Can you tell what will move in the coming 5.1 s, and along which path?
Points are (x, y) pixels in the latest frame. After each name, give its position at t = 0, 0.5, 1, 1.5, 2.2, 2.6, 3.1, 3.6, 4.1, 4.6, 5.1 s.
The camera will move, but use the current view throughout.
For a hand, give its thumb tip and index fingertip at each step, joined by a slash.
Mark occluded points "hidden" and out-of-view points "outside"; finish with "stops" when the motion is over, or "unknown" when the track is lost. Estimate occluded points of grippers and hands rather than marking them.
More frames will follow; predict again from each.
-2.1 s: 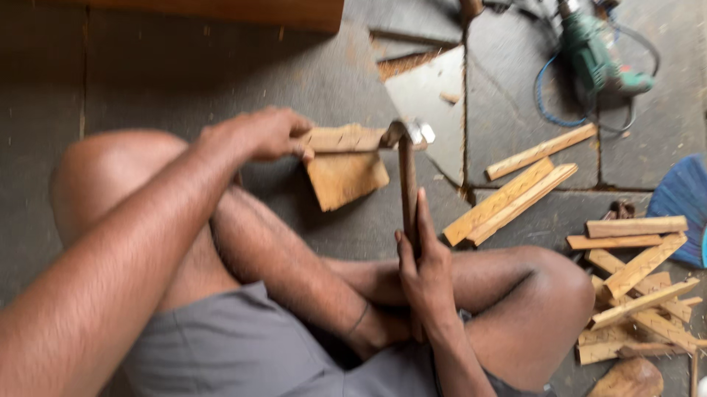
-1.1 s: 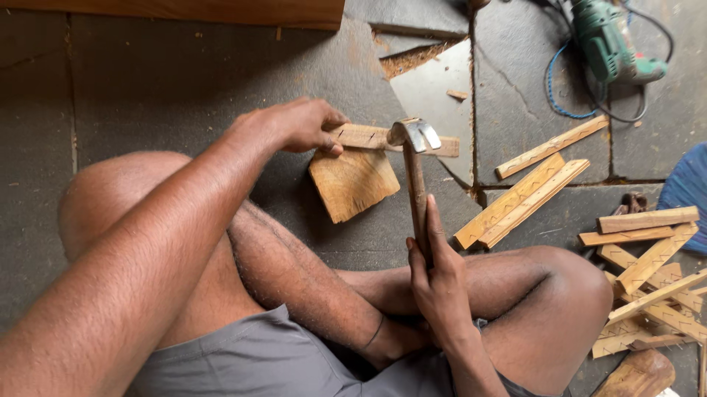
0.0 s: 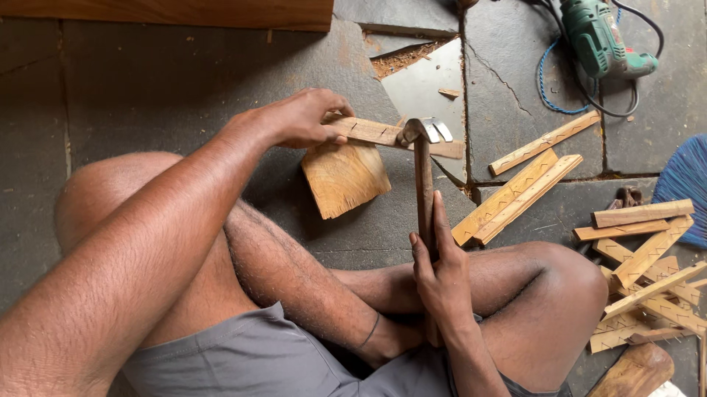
claw hammer with wooden handle: (425, 204) (445, 190) (433, 193) (417, 193) (428, 204) (450, 200) (448, 202) (444, 198) (450, 191) (442, 196) (421, 206)
brownish wooden strip with nails: (392, 136) (398, 143) (397, 151) (400, 138) (407, 145) (416, 153) (417, 162) (423, 159) (424, 160) (423, 163) (428, 168)
left hand: (345, 143)/(350, 124) (348, 141)/(362, 115) (344, 142)/(359, 120) (341, 139)/(355, 114) (349, 140)/(365, 118) (375, 154)/(381, 132) (374, 140)/(391, 123) (373, 142)/(384, 120) (368, 143)/(379, 125) stops
right hand: (414, 239)/(442, 194) (424, 238)/(464, 197) (418, 240)/(452, 192) (412, 238)/(434, 187) (417, 239)/(446, 194) (432, 234)/(469, 190) (429, 241)/(465, 197) (428, 241)/(464, 196) (431, 235)/(470, 191) (425, 237)/(461, 190) (412, 236)/(440, 190)

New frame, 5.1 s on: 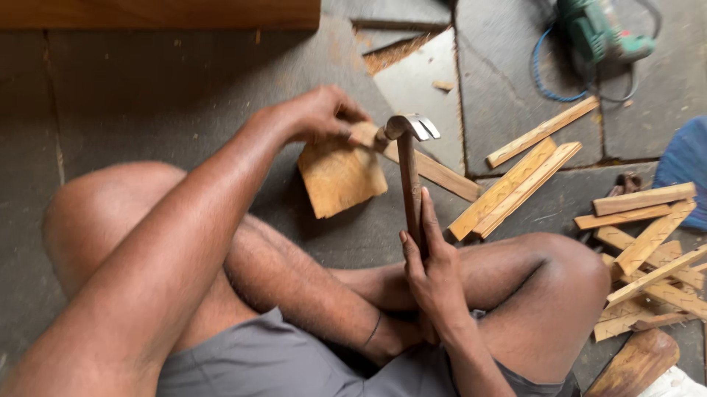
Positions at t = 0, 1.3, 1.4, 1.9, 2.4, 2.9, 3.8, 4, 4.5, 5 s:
claw hammer with wooden handle: (412, 204) (418, 208) (420, 218) (397, 240) (424, 216) (461, 218) (413, 214) (410, 221) (427, 213) (435, 212)
brownish wooden strip with nails: (420, 164) (415, 155) (402, 141) (591, 137) (635, 204) stops
pale wooden strip with nails: (530, 189) (530, 189) (530, 189) (530, 189) (571, 181) (308, 152) (288, 161) (291, 160) (314, 152) (330, 147)
left hand: (354, 141)/(367, 124) (352, 141)/(362, 123) (347, 132)/(355, 113) (525, 169)/(528, 135) (525, 186)/(528, 170) (293, 151)/(294, 139) (273, 161)/(276, 152) (272, 164)/(274, 154) (299, 157)/(294, 141) (312, 150)/(299, 130)
right hand: (405, 235)/(431, 187) (410, 238)/(436, 189) (404, 245)/(436, 198) (393, 237)/(404, 210) (422, 220)/(435, 197) (442, 237)/(479, 198) (400, 252)/(428, 200) (406, 255)/(428, 202) (413, 252)/(446, 204) (419, 255)/(453, 211)

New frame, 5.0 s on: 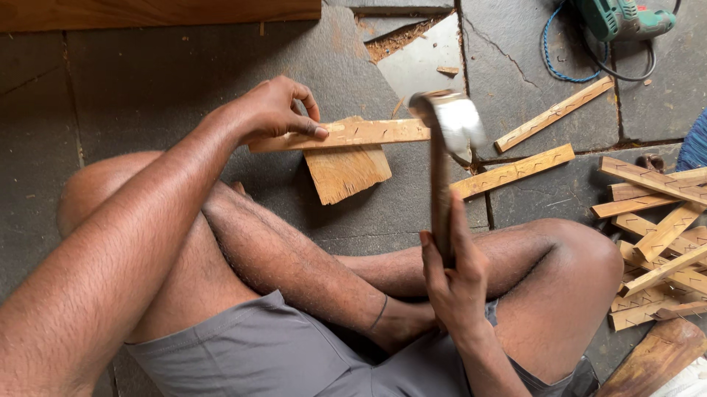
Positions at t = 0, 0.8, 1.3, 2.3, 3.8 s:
claw hammer with wooden handle: (441, 193) (439, 193) (461, 187) (484, 205) (482, 188)
pale wooden strip with nails: (340, 135) (367, 135) (390, 135) (390, 144) (379, 138)
left hand: (324, 138)/(312, 120) (341, 155)/(337, 126) (341, 154)/(341, 127) (340, 150)/(342, 128) (341, 146)/(348, 128)
right hand: (426, 235)/(458, 190) (424, 228)/(456, 182) (438, 234)/(478, 188) (475, 231)/(492, 180) (477, 236)/(503, 176)

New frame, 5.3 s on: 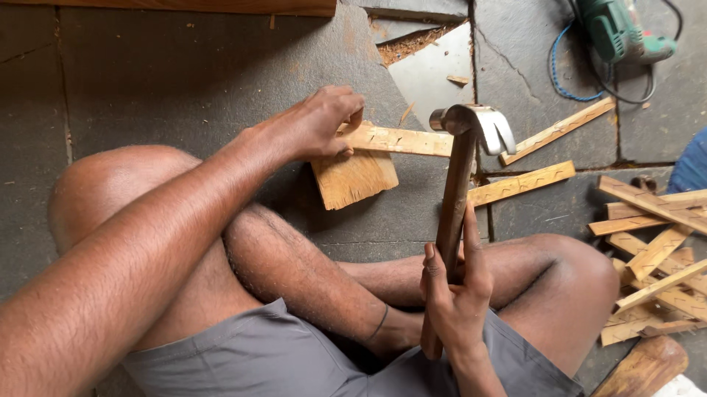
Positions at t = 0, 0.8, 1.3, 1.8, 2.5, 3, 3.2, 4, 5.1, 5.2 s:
claw hammer with wooden handle: (453, 210) (438, 208) (432, 211) (440, 207) (460, 214) (465, 196) (434, 209) (433, 209) (451, 209) (445, 207)
pale wooden strip with nails: (392, 140) (390, 141) (386, 139) (390, 136) (395, 142) (412, 142) (408, 144) (393, 140) (400, 140) (402, 138)
left hand: (351, 149)/(345, 129) (354, 159)/(346, 137) (352, 156)/(344, 135) (358, 155)/(347, 130) (369, 158)/(363, 137) (370, 169)/(370, 134) (369, 165)/(369, 133) (359, 158)/(367, 132) (330, 154)/(322, 137) (327, 154)/(321, 141)
right hand: (430, 249)/(473, 202) (426, 239)/(450, 186) (426, 240)/(449, 184) (434, 239)/(456, 182) (441, 239)/(480, 195) (444, 245)/(487, 196) (426, 236)/(451, 184) (424, 235)/(450, 185) (434, 244)/(471, 199) (429, 244)/(464, 198)

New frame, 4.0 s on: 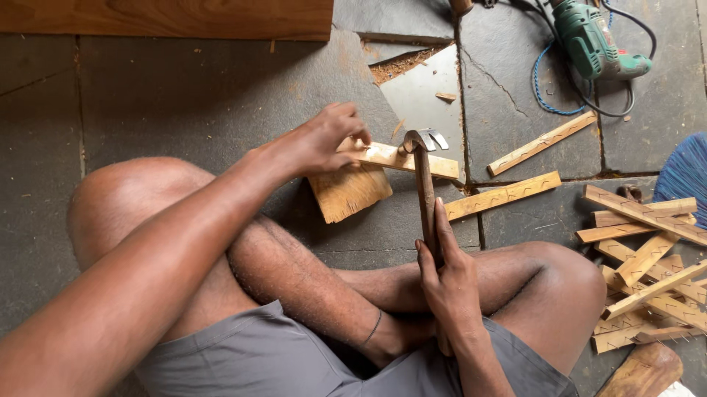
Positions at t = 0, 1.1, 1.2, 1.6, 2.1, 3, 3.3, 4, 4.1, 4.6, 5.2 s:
claw hammer with wooden handle: (428, 221) (445, 220) (439, 219) (431, 217) (418, 223) (427, 220) (447, 217) (424, 221) (428, 219) (435, 220) (435, 223)
pale wooden strip with nails: (389, 157) (395, 156) (397, 154) (399, 151) (399, 150) (425, 155) (427, 152) (425, 157) (428, 155) (429, 155) (436, 156)
left hand: (357, 174)/(364, 149) (329, 170)/(322, 155) (326, 170)/(320, 158) (325, 171)/(318, 156) (326, 168)/(321, 156) (363, 172)/(352, 151) (364, 174)/(352, 153) (362, 173)/(351, 153) (361, 172)/(352, 151) (368, 163)/(367, 153) (373, 170)/(368, 151)
right hand: (420, 245)/(443, 197) (430, 254)/(463, 210) (425, 254)/(457, 209) (416, 256)/(443, 210) (410, 254)/(435, 205) (416, 246)/(443, 199) (429, 255)/(463, 217) (413, 247)/(440, 202) (416, 248)/(445, 203) (418, 246)/(452, 204) (418, 264)/(453, 224)

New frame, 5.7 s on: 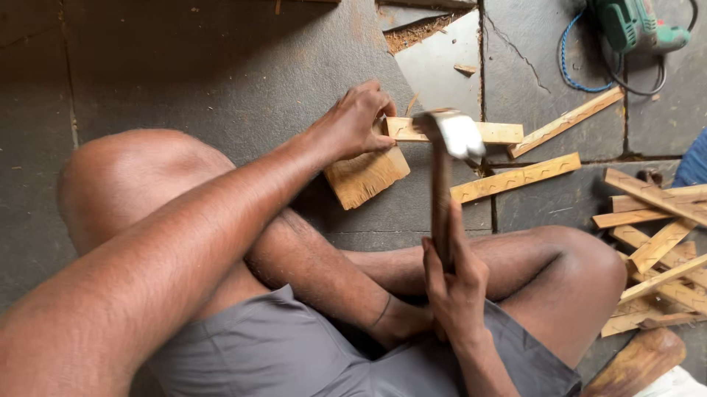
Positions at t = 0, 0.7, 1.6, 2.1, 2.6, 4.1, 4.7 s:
claw hammer with wooden handle: (442, 204) (441, 203) (452, 230) (468, 220) (470, 213) (436, 189) (429, 191)
pale wooden strip with nails: (453, 131) (453, 130) (649, 71) (624, 135) stops
narrow wooden strip with nails: (566, 122) (566, 122) (587, 114) (595, 111) outside (312, 128) (312, 127)
left hand: (392, 148)/(387, 129) (392, 149)/(386, 127) (564, 141)/(574, 90) (512, 138)/(514, 123) (435, 80)/(425, 67) (298, 139)/(277, 154) (295, 133)/(278, 151)
right hand: (428, 243)/(459, 201) (427, 235)/(458, 193) (463, 208)/(472, 185) (482, 199)/(484, 174) (478, 202)/(482, 180) (421, 228)/(453, 182) (415, 221)/(443, 175)

